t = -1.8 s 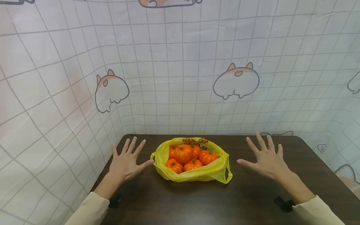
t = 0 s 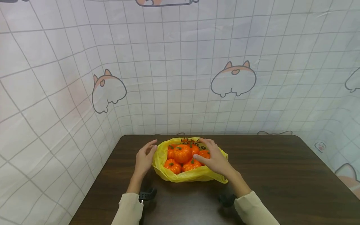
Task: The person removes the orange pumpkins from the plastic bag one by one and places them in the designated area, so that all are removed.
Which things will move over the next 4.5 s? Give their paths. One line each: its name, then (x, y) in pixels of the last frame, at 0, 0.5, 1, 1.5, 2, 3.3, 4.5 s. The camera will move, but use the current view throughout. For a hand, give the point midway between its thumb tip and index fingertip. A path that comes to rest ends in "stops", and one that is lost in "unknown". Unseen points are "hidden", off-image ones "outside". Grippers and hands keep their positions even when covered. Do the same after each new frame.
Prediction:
small orange pumpkin: (182, 153) (182, 153) (182, 153) (182, 153) (182, 153) (183, 153) (195, 147)
left hand: (158, 142) (159, 145) (158, 147) stops
right hand: (195, 146) (189, 146) (186, 146) (184, 147) (184, 149) (185, 148) (195, 144)

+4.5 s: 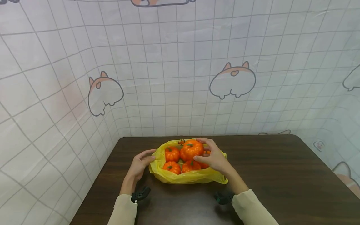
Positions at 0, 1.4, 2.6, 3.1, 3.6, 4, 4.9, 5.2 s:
small orange pumpkin: (193, 150) (215, 144) (229, 147) (234, 153) stops
right hand: (193, 147) (215, 142) (228, 144) (232, 149) stops

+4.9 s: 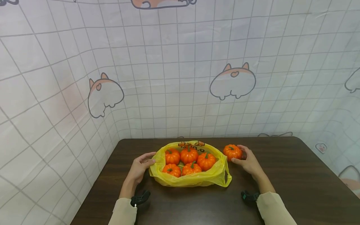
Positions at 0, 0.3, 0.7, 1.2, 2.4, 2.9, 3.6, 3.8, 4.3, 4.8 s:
small orange pumpkin: (206, 161) (206, 161) (206, 161) (206, 161) (206, 161) (206, 161) (207, 161) (207, 160) (208, 157) (212, 154)
right hand: (231, 151) (232, 150) (236, 145) (225, 137) (208, 154) (207, 156) (206, 158) (206, 158) (207, 153) (210, 150)

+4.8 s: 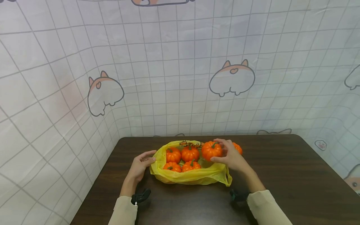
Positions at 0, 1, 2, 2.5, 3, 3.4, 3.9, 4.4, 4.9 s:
small orange pumpkin: (212, 151) (224, 145) (243, 142) (250, 144) (253, 149) (253, 152) (252, 152) (251, 151) (249, 151)
right hand: (211, 148) (222, 141) (241, 138) (247, 139) (251, 145) (250, 148) (251, 148) (249, 148) (248, 148)

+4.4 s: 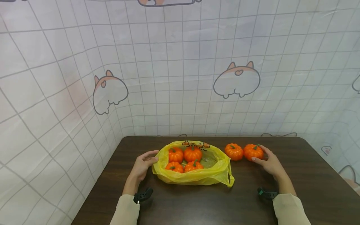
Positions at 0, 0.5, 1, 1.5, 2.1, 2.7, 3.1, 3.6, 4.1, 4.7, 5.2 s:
right hand: (252, 150) (251, 150) (252, 148) (249, 137) (221, 142) (200, 155) (197, 159) (196, 162) stops

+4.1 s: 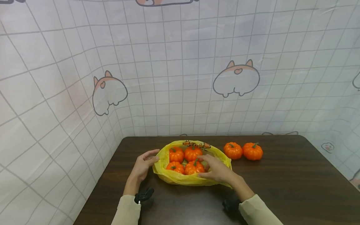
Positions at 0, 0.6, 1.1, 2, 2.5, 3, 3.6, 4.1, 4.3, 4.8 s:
small orange pumpkin: (195, 169) (195, 168) (195, 168) (196, 168) (197, 164) (201, 159) (207, 153) (212, 150) (215, 148) (231, 146)
right hand: (195, 165) (195, 162) (195, 163) (195, 162) (197, 158) (201, 152) (208, 148) (213, 145) (217, 143) (232, 141)

